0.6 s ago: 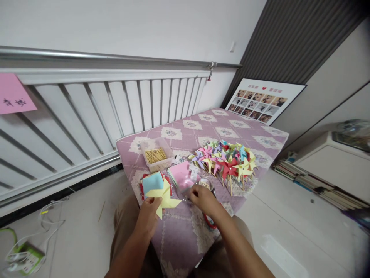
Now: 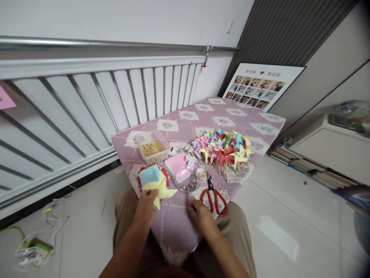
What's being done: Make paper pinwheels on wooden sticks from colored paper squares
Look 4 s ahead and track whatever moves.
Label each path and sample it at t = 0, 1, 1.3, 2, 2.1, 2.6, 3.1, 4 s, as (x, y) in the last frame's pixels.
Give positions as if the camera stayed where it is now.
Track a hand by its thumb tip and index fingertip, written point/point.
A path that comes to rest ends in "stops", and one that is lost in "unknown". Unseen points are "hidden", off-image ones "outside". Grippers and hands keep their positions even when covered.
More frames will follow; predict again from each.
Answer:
yellow paper pinwheel: (158, 191) (176, 190) (182, 192) (180, 191) (180, 191) (179, 191) (181, 195) (186, 204)
left hand: (160, 189)/(159, 188) (173, 190)/(175, 194) (179, 194)/(184, 193) (180, 196)/(184, 192) (179, 196)/(183, 191) (178, 196)/(184, 194) (179, 200)/(186, 197) (179, 206)/(181, 206)
right hand: (191, 206)/(187, 208) (194, 199)/(193, 199) (184, 197)/(181, 199) (185, 198)/(181, 199) (185, 198)/(181, 200) (184, 199)/(182, 201) (184, 199)/(190, 179) (187, 205)/(182, 200)

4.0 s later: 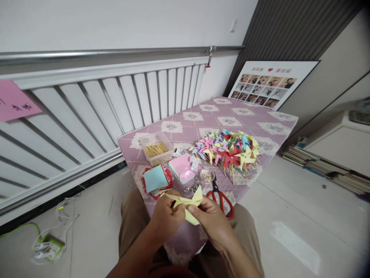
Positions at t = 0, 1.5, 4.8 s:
yellow paper pinwheel: (188, 205) (189, 202) (175, 205)
left hand: (181, 206)/(183, 206) (186, 205)/(190, 205) (175, 202)/(174, 200)
right hand: (188, 206)/(184, 200) (187, 201)/(185, 200) (197, 193)/(197, 200)

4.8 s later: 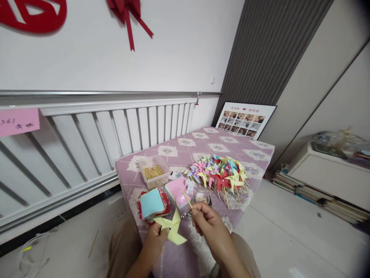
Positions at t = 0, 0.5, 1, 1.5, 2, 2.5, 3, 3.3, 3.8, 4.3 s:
yellow paper pinwheel: (171, 229) (177, 222) (171, 226) (170, 227) (175, 232) (170, 251) stops
wooden stick: (190, 205) (192, 226) (193, 232) (195, 233) (203, 237) (182, 250) (178, 249) (177, 248) stops
left hand: (171, 224)/(170, 223) (173, 217)/(171, 202) (168, 223)/(168, 215) (170, 227)/(169, 218) (174, 227)/(173, 223) (173, 242)/(169, 246) (175, 247)/(171, 248) (175, 244)/(170, 246) stops
right hand: (191, 207)/(192, 216) (194, 230)/(193, 235) (197, 237)/(198, 237) (203, 238)/(201, 234) (206, 230)/(202, 227) (184, 249)/(185, 261) (180, 248)/(180, 261) stops

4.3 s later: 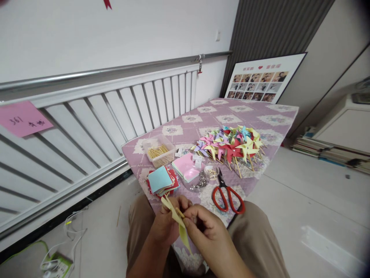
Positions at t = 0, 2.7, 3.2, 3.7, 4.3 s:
yellow paper pinwheel: (177, 219) hidden hidden (178, 198) (188, 202)
wooden stick: hidden hidden hidden (171, 158) (208, 216)
right hand: (185, 218)/(186, 225) (151, 152)/(153, 150) (151, 153)/(153, 151) (171, 157)/(170, 161) (199, 197)/(197, 206)

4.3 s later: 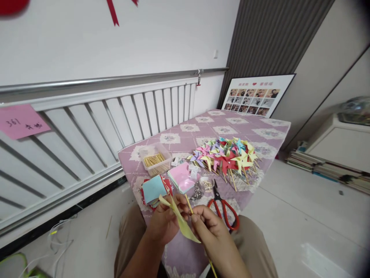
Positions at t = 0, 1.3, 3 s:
yellow paper pinwheel: (179, 217) (174, 233) (177, 206)
wooden stick: (199, 233) (182, 232) (189, 242)
left hand: (176, 211)/(175, 210) (175, 218)/(168, 223) (177, 201)/(177, 204)
right hand: (191, 212)/(189, 221) (181, 234)/(179, 243) (180, 219)/(182, 225)

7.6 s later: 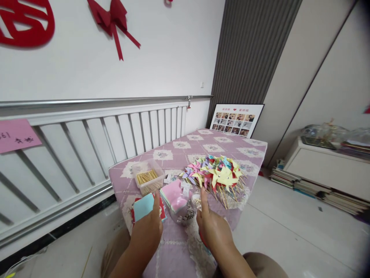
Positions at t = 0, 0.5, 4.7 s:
yellow paper pinwheel: (223, 177) (223, 177) (231, 183)
left hand: (156, 218)/(154, 195) (157, 215)/(157, 193) (238, 188)/(228, 186)
right hand: (203, 213)/(202, 191) (203, 212)/(201, 191) (238, 179)/(236, 175)

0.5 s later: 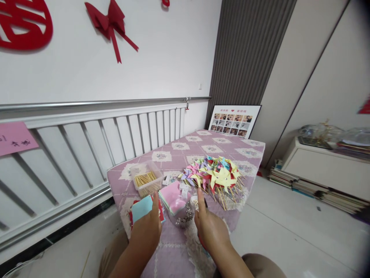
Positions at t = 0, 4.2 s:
yellow paper pinwheel: (220, 178) (229, 184)
left hand: (155, 218)/(154, 195) (236, 189)/(226, 187)
right hand: (201, 214)/(198, 192) (236, 180)/(234, 176)

